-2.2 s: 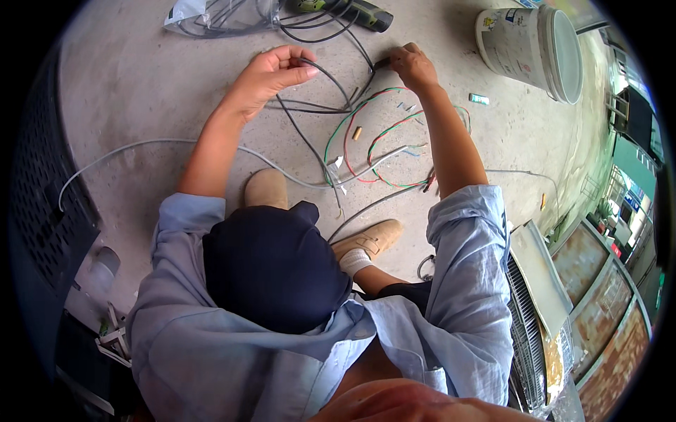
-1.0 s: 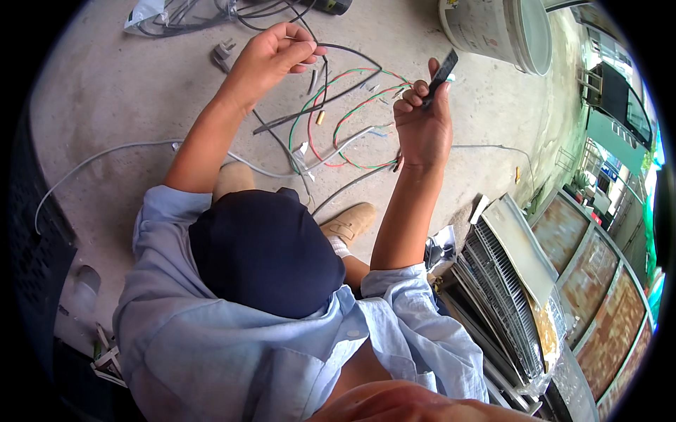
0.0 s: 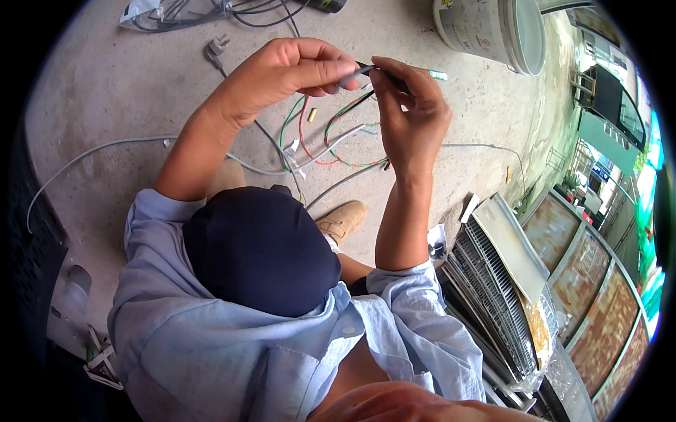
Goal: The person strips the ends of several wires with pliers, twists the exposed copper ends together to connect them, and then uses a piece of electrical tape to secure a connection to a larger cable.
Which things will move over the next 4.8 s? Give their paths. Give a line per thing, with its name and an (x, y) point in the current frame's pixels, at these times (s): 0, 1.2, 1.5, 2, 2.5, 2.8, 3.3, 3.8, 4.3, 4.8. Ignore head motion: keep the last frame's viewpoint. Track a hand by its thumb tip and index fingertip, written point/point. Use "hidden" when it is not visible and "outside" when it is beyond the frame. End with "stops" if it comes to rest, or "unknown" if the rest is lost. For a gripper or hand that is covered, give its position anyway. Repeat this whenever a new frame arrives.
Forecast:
dark utility knife blade: (382, 73) (346, 50) (353, 54) (350, 62) (352, 58) (351, 60) (351, 62) (360, 61) (350, 67) (341, 70)
long thin black heat-shrink tubing: (346, 108) (321, 134) (323, 135) (322, 145) (321, 148) (312, 145) (310, 144) (298, 144) (275, 146) (272, 147)
left hand: (349, 67)/(352, 71) (343, 63)/(354, 66) (347, 64)/(360, 71) (341, 61)/(353, 75) (336, 59)/(347, 70) (336, 61)/(346, 71) (333, 60)/(344, 73) (344, 79)/(350, 85) (333, 81)/(334, 86) (330, 85)/(335, 87)
right hand: (373, 74)/(379, 58) (359, 70)/(362, 58) (358, 74)/(369, 60) (360, 73)/(366, 67) (366, 71)/(369, 59) (364, 71)/(367, 57) (366, 73)/(367, 58) (378, 71)/(381, 59) (376, 75)/(374, 76) (362, 78)/(365, 85)

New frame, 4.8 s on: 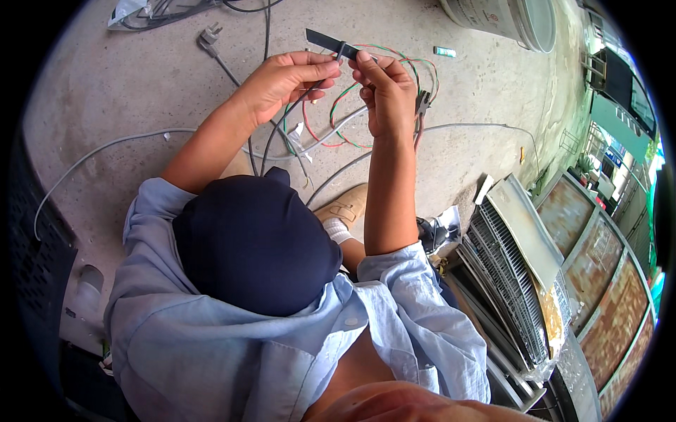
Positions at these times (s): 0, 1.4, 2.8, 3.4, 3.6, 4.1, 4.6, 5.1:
dark utility knife blade: (340, 47) (343, 56) (317, 58) (336, 46) (356, 53) (374, 67) (369, 63) (311, 78)
long thin black heat-shrink tubing: (272, 132) (258, 128) (288, 125) (261, 114) (253, 105) (253, 105) (253, 105) (251, 91)
short black heat-shrink piece: hidden hidden (288, 37) (270, 39) (271, 45) (337, 44) stops
left hand: (330, 63)/(335, 65) (281, 41)/(287, 41) (290, 47)/(298, 50) (284, 40)/(279, 59) (265, 50)/(267, 60) (314, 34)/(303, 31) (222, 66)/(217, 64) (246, 74)/(248, 67)
right hand: (363, 55)/(367, 61) (371, 60)/(370, 58) (331, 56)/(339, 56) (352, 53)/(363, 50) (373, 57)/(379, 56) (388, 73)/(392, 74) (382, 73)/(387, 73) (331, 78)/(335, 76)

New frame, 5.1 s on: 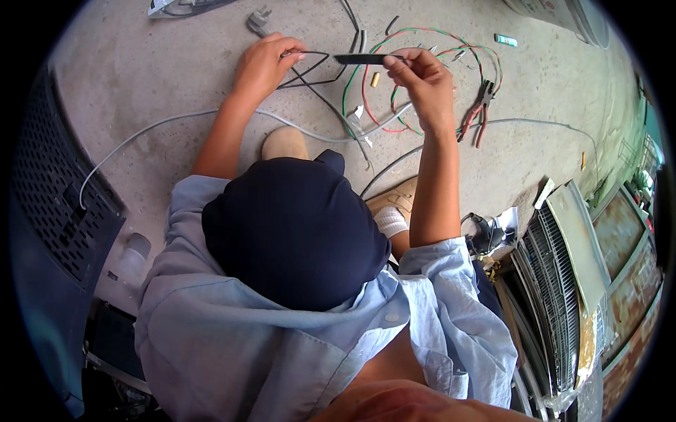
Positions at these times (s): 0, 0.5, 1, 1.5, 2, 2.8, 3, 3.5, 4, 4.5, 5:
dark utility knife blade: (368, 59) (351, 48) (358, 46) (361, 43) (364, 42) (353, 40) (350, 40) (357, 49) (447, 43) (430, 43) (386, 39)
long thin black heat-shrink tubing: (306, 72) (324, 99) (334, 103) (363, 116) (382, 133) (348, 127) (365, 127) (344, 90) (345, 67) (330, 69) (349, 94)
left hand: (301, 55)/(302, 48) (323, 45)/(327, 33) (333, 49)/(336, 39) (337, 50)/(340, 41) (335, 53)/(343, 42) (364, 64)/(360, 58) (359, 59)/(361, 56) (356, 65)/(358, 70) (383, 25)/(375, 25) (378, 23)/(386, 26) (372, 29)/(382, 23)
right hand: (389, 60)/(394, 58) (364, 49)/(371, 48) (366, 47)/(370, 39) (368, 48)/(380, 43) (366, 49)/(373, 47) (377, 46)/(381, 48) (380, 46)/(383, 47) (397, 53)/(395, 54) (461, 64)/(458, 64) (437, 64)/(436, 63) (419, 52)/(416, 50)

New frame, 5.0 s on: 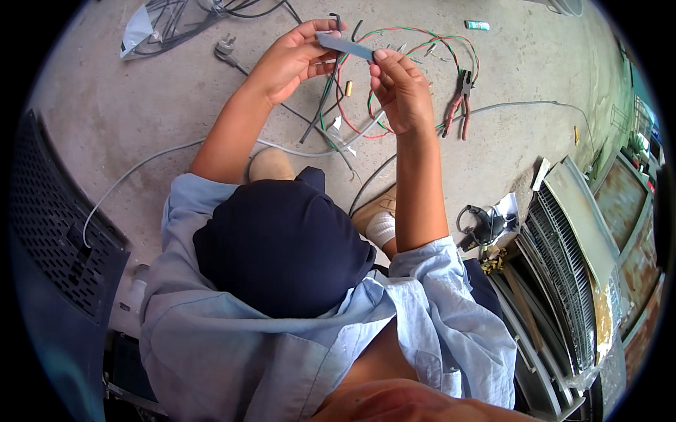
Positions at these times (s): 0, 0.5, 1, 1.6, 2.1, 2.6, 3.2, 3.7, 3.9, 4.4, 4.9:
dark utility knife blade: (350, 47) (329, 68) (329, 72) (335, 57) (344, 46) (339, 47) (339, 48) (339, 50) (339, 51) (449, 37) (437, 50)
long thin black heat-shrink tubing: (318, 111) (319, 121) (324, 127) (317, 106) (311, 99) (317, 99) (324, 95) (326, 91) (329, 89) (313, 85) (313, 85)
short black heat-shrink piece: hidden hidden hidden hidden hidden hidden hidden hidden hidden (295, 57) (314, 50)
short black heat-shrink piece: hidden hidden hidden hidden hidden hidden hidden hidden hidden (295, 62) (324, 50)
left hand: (333, 40)/(343, 32) (333, 49)/(348, 47) (323, 40)/(340, 54) (333, 62)/(330, 36) (337, 61)/(340, 62) (336, 67)/(338, 67) (335, 64)/(338, 64) (335, 67)/(335, 66) (333, 72)/(333, 73) (292, 65)/(290, 64) (312, 43)/(313, 44)
right hand: (384, 55)/(382, 53) (365, 60)/(361, 58) (361, 62)/(360, 60) (362, 57)/(366, 54) (372, 53)/(376, 50) (365, 57)/(369, 55) (360, 58)/(364, 57) (366, 58)/(368, 59) (368, 58)/(371, 58) (460, 61)/(459, 60) (448, 74)/(447, 71)

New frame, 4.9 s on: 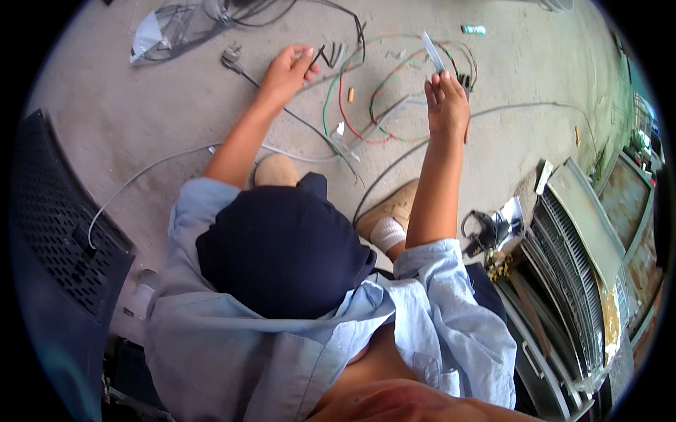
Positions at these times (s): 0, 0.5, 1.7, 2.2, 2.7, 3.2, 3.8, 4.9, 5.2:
dark utility knife blade: (434, 55) (532, 12) (421, 115) (598, 357) outside outside outside (189, 397) (189, 390)
short black heat-shrink piece: (316, 58) (379, 66) (332, 286) hidden hidden hidden hidden hidden hidden
left hand: (314, 51)/(315, 52) (403, 80)/(384, 79) (337, 287)/(323, 283) (410, 324)/(393, 313) (281, 394)/(272, 376) (300, 410)/(298, 392) (347, 397)/(346, 394) (251, 410)/(254, 398) (275, 381)/(279, 378)
right hand: (446, 77)/(445, 75) (546, 40)/(543, 34) (435, 128)/(434, 125) (613, 357)/(611, 346) unknown

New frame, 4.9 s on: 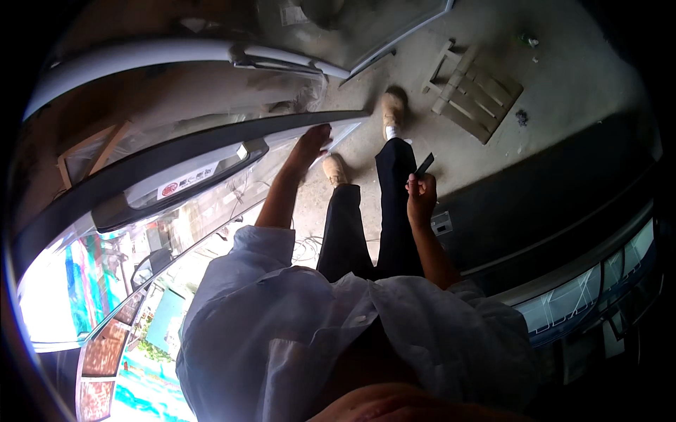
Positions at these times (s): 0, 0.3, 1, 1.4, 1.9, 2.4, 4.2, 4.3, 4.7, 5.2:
dark utility knife blade: (423, 168) (424, 158) (409, 134) (381, 124) (383, 122) (410, 131) (252, 259) (256, 262) (290, 248) (244, 241)
thick black heat-shrink tubing: hidden hidden hidden hidden hidden hidden (250, 290) (255, 290) (297, 271) (305, 242)
left hand: (321, 130)/(319, 120) (292, 89)/(287, 89) (271, 51)/(269, 54) (275, 42)/(273, 45) (274, 37)/(276, 39) (244, 54)/(245, 49) (295, 318)/(299, 295) (298, 317)/(303, 294) (335, 306)/(328, 278) (341, 304)/(339, 294)
right hand: (412, 176)/(416, 179) (413, 166)/(416, 170) (396, 140)/(399, 145) (373, 132)/(378, 136) (374, 130)/(378, 135) (401, 139)/(406, 143) (292, 269)/(287, 257) (292, 272)/(289, 260) (315, 251)/(307, 240) (262, 242)/(264, 237)

